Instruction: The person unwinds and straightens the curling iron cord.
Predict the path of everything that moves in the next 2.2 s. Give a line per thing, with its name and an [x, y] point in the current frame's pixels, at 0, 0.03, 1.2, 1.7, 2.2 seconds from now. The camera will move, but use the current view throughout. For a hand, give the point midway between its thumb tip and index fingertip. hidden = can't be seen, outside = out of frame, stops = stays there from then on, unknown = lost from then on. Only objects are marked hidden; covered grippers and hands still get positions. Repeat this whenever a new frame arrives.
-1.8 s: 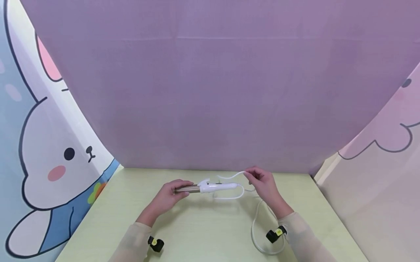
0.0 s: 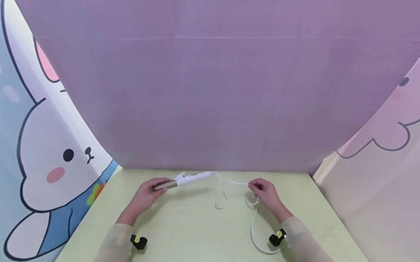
white curling iron with cord: [182, 180] [182, 181] [173, 188] stops
left hand: [167, 186] [166, 186] [159, 192] stops

